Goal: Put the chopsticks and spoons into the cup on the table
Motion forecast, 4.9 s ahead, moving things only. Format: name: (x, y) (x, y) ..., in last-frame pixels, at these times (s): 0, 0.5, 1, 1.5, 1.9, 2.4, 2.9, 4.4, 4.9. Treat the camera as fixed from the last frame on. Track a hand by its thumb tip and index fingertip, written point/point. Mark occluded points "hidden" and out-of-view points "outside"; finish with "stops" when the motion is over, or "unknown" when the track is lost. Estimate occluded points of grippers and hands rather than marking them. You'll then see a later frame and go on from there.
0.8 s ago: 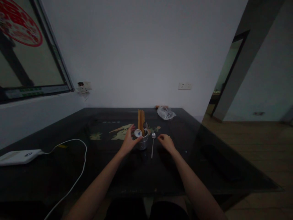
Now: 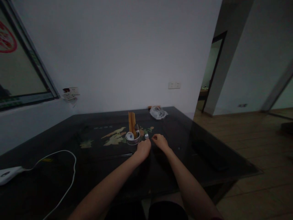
long metal spoon: (146, 139) (147, 139) (154, 141) (155, 154) (139, 140) (122, 125) (131, 128) (134, 132) (133, 132)
left hand: (148, 144)/(148, 143) (147, 143)/(147, 143) (153, 144)/(153, 143) (157, 148)/(155, 148) (144, 132)/(142, 135) (121, 122)/(121, 126) (132, 127)/(132, 131) (133, 130)/(132, 131) (130, 129)/(129, 127)
right hand: (153, 139)/(152, 139) (153, 138)/(153, 139) (155, 137)/(154, 137) (157, 134)/(156, 135) (157, 130)/(156, 133) (138, 146)/(140, 132) (133, 148)/(137, 133) stops

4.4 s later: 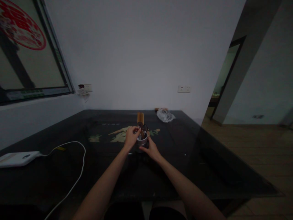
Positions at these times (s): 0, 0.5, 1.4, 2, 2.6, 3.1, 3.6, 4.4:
cup holding chopsticks and spoons: (142, 143) (142, 143) (142, 143) (142, 143) (141, 142) (141, 142) (141, 142) (157, 142)
long metal spoon: (141, 132) (141, 132) (140, 132) (140, 131) (140, 130) (140, 130) (140, 131) (156, 130)
left hand: (140, 129)/(139, 130) (138, 128)/(137, 126) (137, 128)/(138, 121) (138, 128)/(138, 121) (133, 127)/(134, 125) (133, 137)/(137, 136) (136, 141)/(138, 136) unknown
right hand: (139, 148)/(144, 135) (140, 148)/(144, 134) (140, 148)/(144, 134) (140, 148)/(144, 134) (139, 148)/(143, 135) (139, 148)/(144, 134) (139, 149)/(143, 138) (156, 148)/(158, 138)

